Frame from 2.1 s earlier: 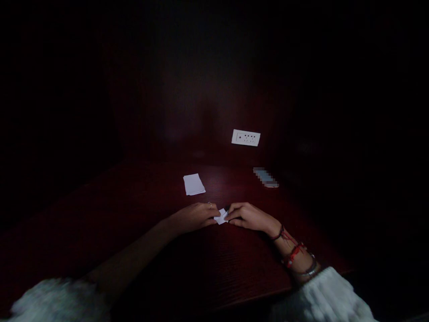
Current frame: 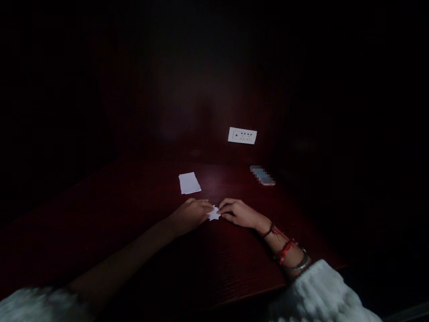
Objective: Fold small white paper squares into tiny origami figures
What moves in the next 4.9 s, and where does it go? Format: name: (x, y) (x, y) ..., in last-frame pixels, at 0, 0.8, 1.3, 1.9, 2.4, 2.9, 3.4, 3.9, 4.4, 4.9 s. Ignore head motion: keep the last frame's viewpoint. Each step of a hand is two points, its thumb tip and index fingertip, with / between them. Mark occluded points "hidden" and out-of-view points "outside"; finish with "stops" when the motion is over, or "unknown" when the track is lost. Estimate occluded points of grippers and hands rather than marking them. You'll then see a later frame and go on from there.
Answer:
left hand: (211, 216)/(217, 212) (204, 226)/(219, 217) (204, 224)/(218, 220) (203, 227)/(219, 216) (204, 228)/(220, 222) (203, 224)/(220, 220) (202, 224)/(218, 219) (203, 222)/(217, 221) (202, 223)/(216, 221) (200, 218)/(218, 218)
right hand: (224, 216)/(216, 215) (226, 221)/(217, 218) (222, 220)/(220, 221) (221, 215)/(221, 218) (222, 215)/(222, 218) (220, 214)/(220, 214) (226, 219)/(221, 222) (226, 220)/(218, 221) (230, 219)/(221, 222) (227, 219)/(216, 219)

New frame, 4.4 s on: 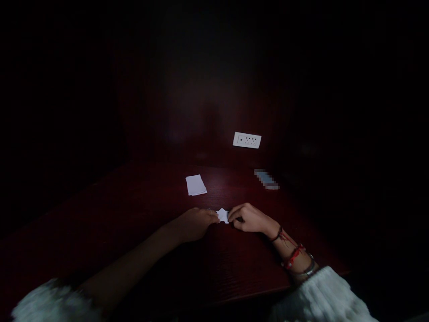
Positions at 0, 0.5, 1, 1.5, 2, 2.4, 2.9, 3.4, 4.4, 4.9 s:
left hand: (209, 224)/(222, 223) (207, 220)/(224, 220) (208, 221)/(224, 217) (210, 218)/(224, 217) (210, 217)/(223, 219) (208, 222)/(229, 219) (214, 228)/(230, 219) (210, 226)/(229, 222) (212, 221)/(225, 223) (208, 220)/(222, 223)
right hand: (236, 221)/(228, 224) (233, 222)/(222, 221) (234, 222)/(226, 215) (232, 224)/(227, 217) (230, 218)/(228, 218) (228, 214)/(229, 216) (227, 215)/(228, 216) (232, 214)/(232, 213) (235, 219)/(223, 220) (239, 218)/(228, 222)

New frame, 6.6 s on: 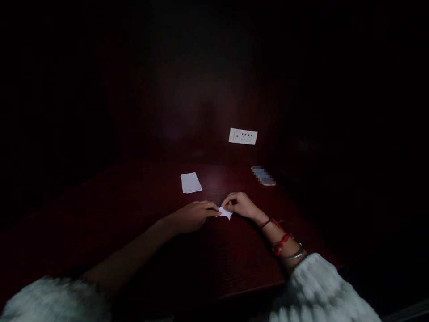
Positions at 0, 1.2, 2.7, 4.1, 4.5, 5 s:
white origami paper star: (225, 212) (223, 213) (223, 214) (224, 213) (222, 208) (222, 200)
left hand: (206, 216)/(223, 216) (205, 218)/(224, 215) (210, 218)/(225, 216) (213, 217)/(224, 215) (217, 205)/(221, 201) (216, 203)/(219, 204)
right hand: (226, 208)/(222, 208) (227, 213)/(223, 213) (228, 214)/(223, 216) (227, 208)/(223, 209) (225, 205)/(225, 206) (224, 203)/(222, 204)

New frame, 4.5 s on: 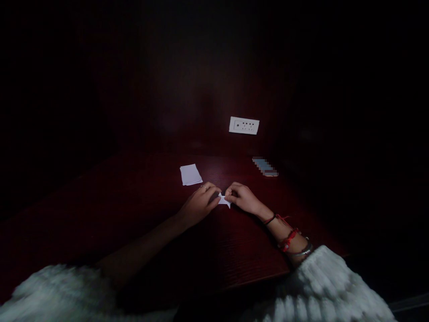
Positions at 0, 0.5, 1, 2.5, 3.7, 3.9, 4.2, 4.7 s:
white origami paper star: (224, 200) (224, 193) (223, 194) (221, 191) (222, 204) (226, 201) (225, 199) (226, 204)
left hand: (218, 197)/(223, 194) (217, 196)/(220, 197) (219, 195)/(220, 196) (216, 195)/(218, 195) (207, 201)/(218, 203) (199, 193)/(209, 195) stops
right hand: (226, 198)/(227, 199) (225, 196)/(224, 197) (226, 198)/(224, 198) (229, 192)/(226, 193) (224, 199)/(222, 188) (227, 199)/(224, 185) (226, 207)/(223, 185) (232, 208)/(224, 189)

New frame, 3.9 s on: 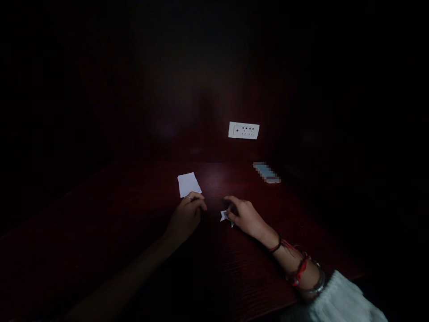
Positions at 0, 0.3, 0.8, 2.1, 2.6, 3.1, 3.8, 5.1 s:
white origami paper star: (226, 216) (225, 215) (226, 220) (226, 221) (228, 221) (246, 182) (241, 170) (234, 165)
left hand: (197, 209)/(208, 211) (200, 209)/(207, 211) (200, 208)/(205, 212) (200, 209)/(206, 213) (200, 210)/(205, 212) (222, 195)/(228, 194) (221, 188)/(225, 186) (221, 185)/(224, 183)
right hand: (228, 214)/(224, 198) (227, 223)/(222, 199) (233, 225)/(224, 203) (232, 222)/(226, 217) (233, 226)/(224, 210) (249, 187)/(246, 176) (244, 173)/(242, 166) (246, 168)/(243, 163)

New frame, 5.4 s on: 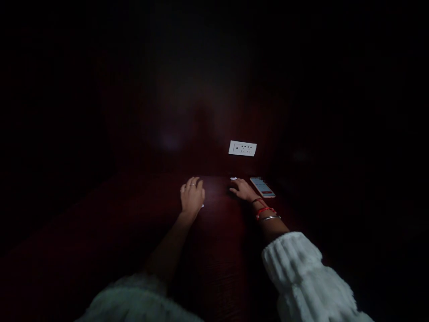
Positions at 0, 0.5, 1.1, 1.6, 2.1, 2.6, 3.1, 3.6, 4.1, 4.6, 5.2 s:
white paper square: (192, 199) (192, 199) (191, 198) (189, 197) (187, 193) (190, 195) (191, 196) (190, 197) (195, 194) (214, 205) (206, 217)
left hand: (203, 188)/(205, 182) (178, 192)/(176, 184) (183, 193)/(184, 188) (184, 195)/(186, 188) unknown
right hand: (231, 190)/(231, 183) (198, 208)/(193, 196) (197, 200)/(198, 202) (198, 210)/(191, 200) (193, 200)/(193, 200) (198, 205)/(195, 200) (199, 205)/(197, 202) (200, 205)/(195, 201) (200, 187)/(198, 189) (224, 200)/(222, 200) (215, 216)/(211, 214)

